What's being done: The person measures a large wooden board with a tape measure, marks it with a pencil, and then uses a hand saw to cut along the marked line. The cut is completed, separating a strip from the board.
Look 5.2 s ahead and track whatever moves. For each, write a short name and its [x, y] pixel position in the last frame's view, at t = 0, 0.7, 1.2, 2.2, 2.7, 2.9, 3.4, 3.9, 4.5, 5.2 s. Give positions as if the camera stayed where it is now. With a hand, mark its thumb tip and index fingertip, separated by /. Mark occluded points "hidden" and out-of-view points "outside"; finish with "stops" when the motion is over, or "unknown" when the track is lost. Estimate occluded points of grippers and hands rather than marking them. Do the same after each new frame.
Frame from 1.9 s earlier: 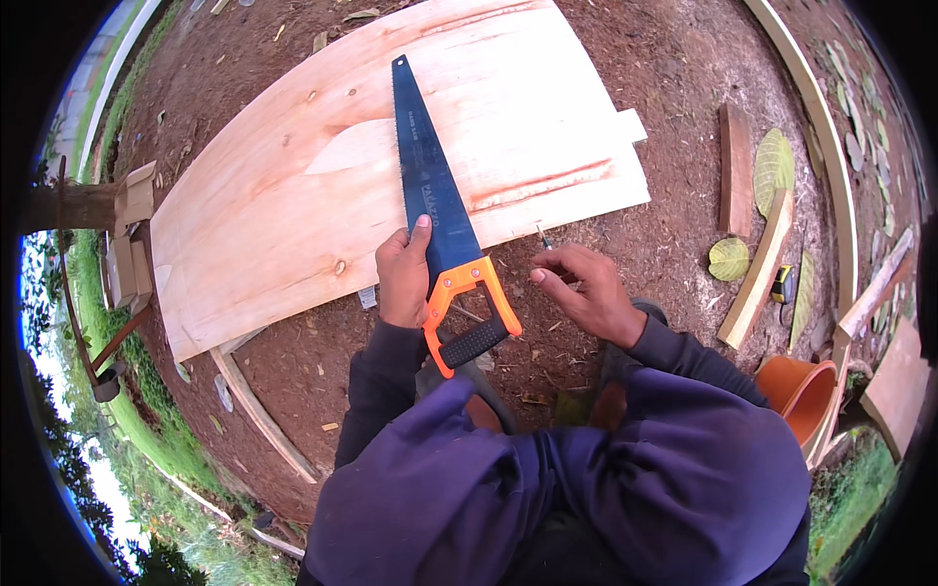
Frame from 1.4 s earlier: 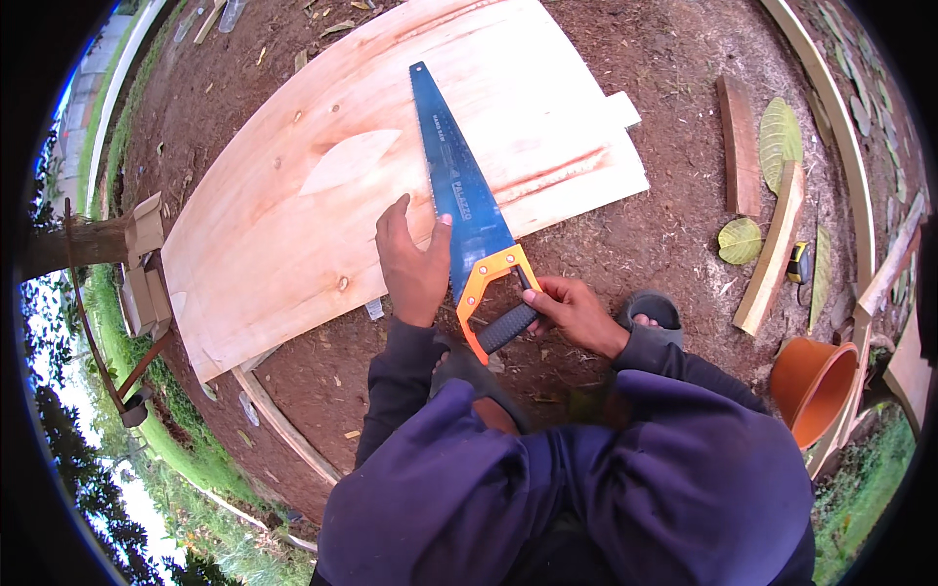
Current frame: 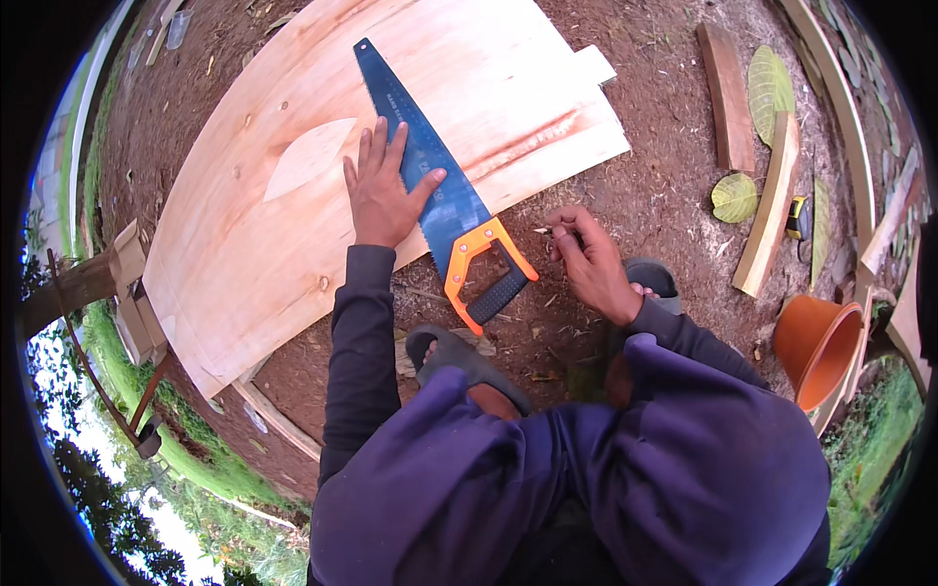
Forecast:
right hand: [551, 235]/[550, 230] [508, 266]/[511, 228] [506, 268]/[508, 228] [497, 272]/[503, 228] stops

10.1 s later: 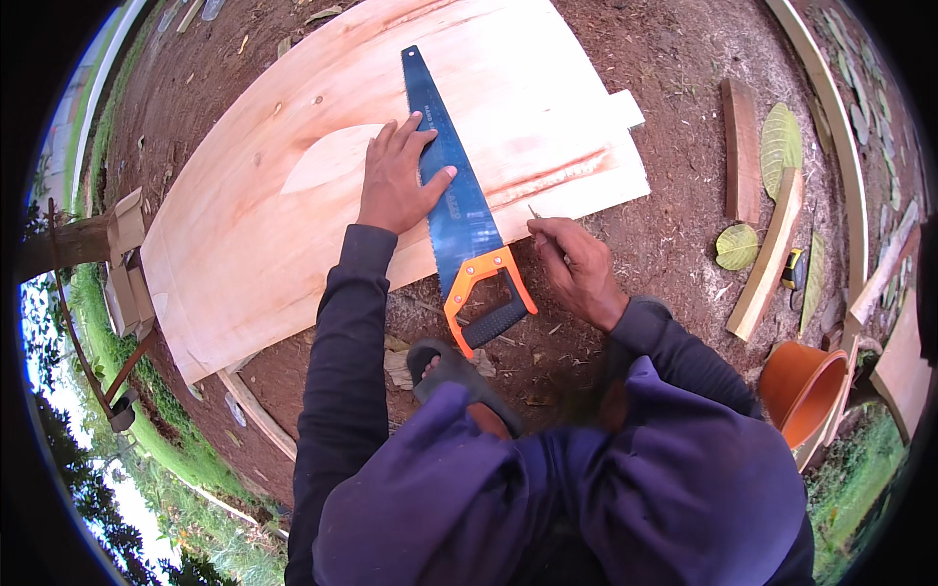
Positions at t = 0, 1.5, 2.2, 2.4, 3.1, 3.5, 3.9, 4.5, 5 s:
short dark pencil: [535, 214] [439, 56] [437, 43] [436, 44] [474, 128] [519, 243] [512, 224] [506, 205] [499, 194]
right hand: [538, 242]/[536, 223] [435, 59]/[446, 53] [433, 46]/[444, 42] [432, 46]/[443, 42] [478, 133]/[487, 135] [530, 250]/[528, 239] [519, 233]/[515, 214] [510, 217]/[509, 195] [501, 204]/[500, 185]

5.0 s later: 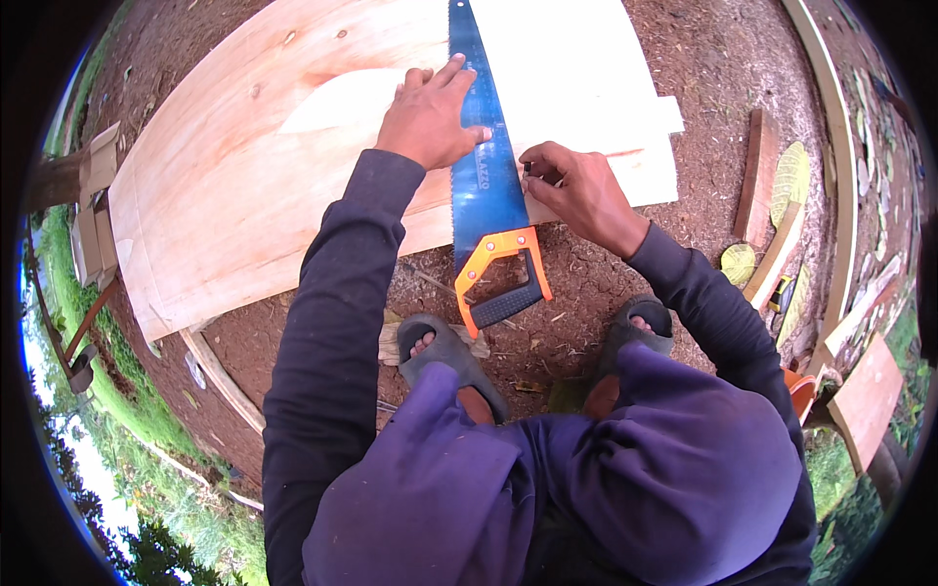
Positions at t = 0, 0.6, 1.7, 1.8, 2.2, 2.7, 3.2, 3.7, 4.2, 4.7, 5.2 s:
hand saw with blue blade and orange handle: [485, 171] [484, 173] [486, 174] [486, 173] [486, 174] [483, 173] [477, 172] [486, 183] [395, 226] [534, 267] [357, 119]
short dark pencil: [528, 170] [493, 33] outside outside [500, 56] [553, 224] hidden hidden hidden hidden hidden
large plywood board: [383, 126] [383, 126] [383, 126] [383, 126] [383, 126] [383, 126] [383, 126] [383, 126] [383, 126] [383, 126] [377, 96]
left hand: [478, 132]/[468, 72] [480, 137]/[468, 75] [480, 137]/[470, 77] [481, 137]/[470, 77] [480, 136]/[469, 76] [479, 133]/[467, 75] [477, 132]/[461, 77] [427, 120]/[414, 115] [272, 243]/[399, 241] [470, 307]/[500, 273] [307, 73]/[331, 64]
right hand: [528, 181]/[530, 161] [492, 42]/[494, 29] outside outside [498, 62]/[503, 51] [559, 233]/[566, 224] [537, 283]/[544, 271] [533, 293]/[525, 283] [597, 232]/[604, 190] [653, 154]/[674, 116] [641, 194]/[635, 181]

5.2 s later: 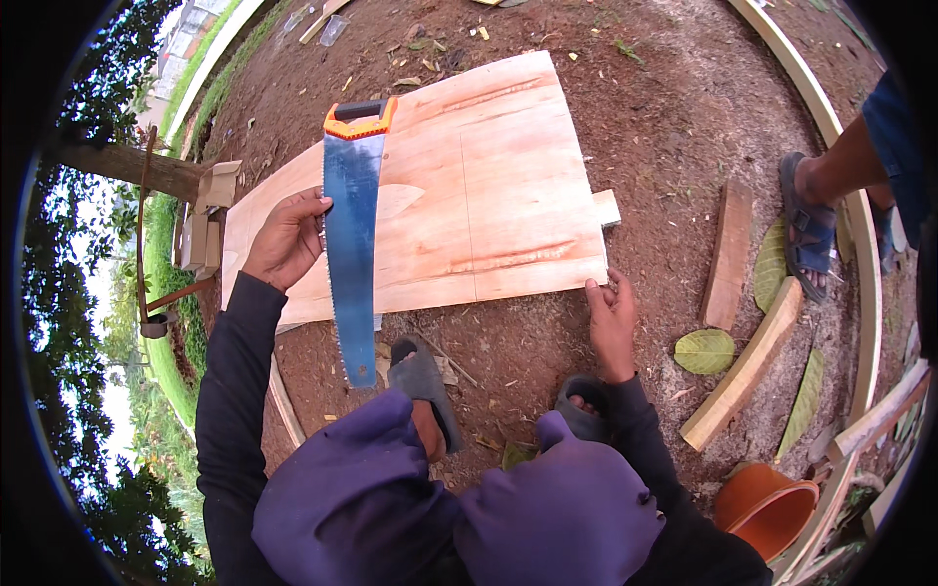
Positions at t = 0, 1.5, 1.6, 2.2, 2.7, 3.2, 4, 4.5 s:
hand saw with blue blade and orange handle: [352, 223] [475, 157] [471, 157] [463, 152] stops
large plywood board: [415, 202] [439, 246] stops
left hand: [328, 199]/[341, 195] [465, 166]/[453, 153] [464, 167]/[454, 147] [464, 175]/[462, 124] [468, 171]/[463, 120] unknown
right hand: [591, 282]/[598, 273] [489, 293]/[504, 272] [480, 286]/[497, 265] [466, 261]/[482, 244] [471, 256]/[482, 247] stops

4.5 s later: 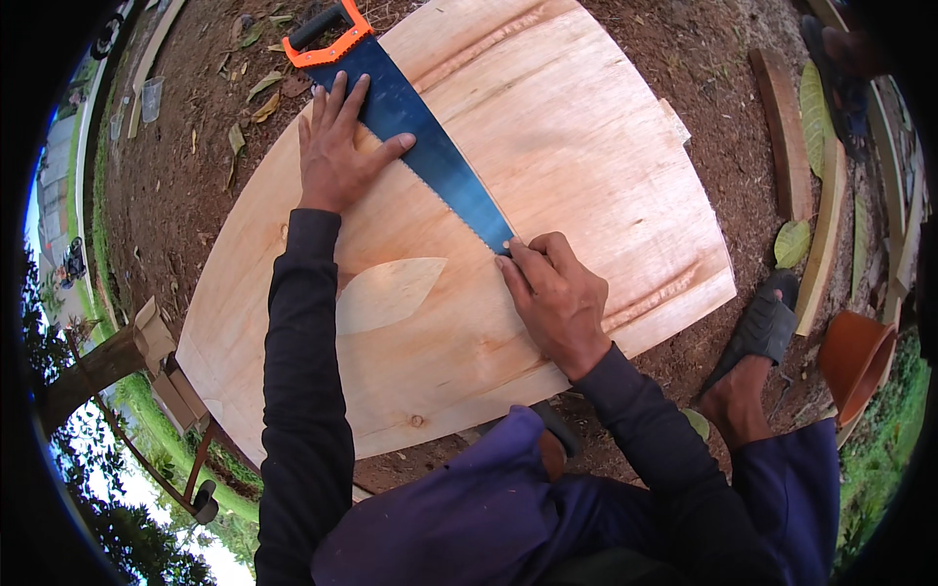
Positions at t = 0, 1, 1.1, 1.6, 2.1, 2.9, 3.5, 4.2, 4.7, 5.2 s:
short dark pencil: hidden hidden hidden hidden hidden hidden hidden [548, 144] [396, 41] [394, 35]
right hand: [506, 262]/[515, 246] [507, 261]/[516, 250] [507, 261]/[517, 250] [509, 260]/[521, 251] [508, 259]/[520, 251] [508, 259]/[520, 251] [524, 258]/[537, 241] [544, 153]/[530, 134] [404, 43]/[411, 35] [393, 36]/[400, 34]

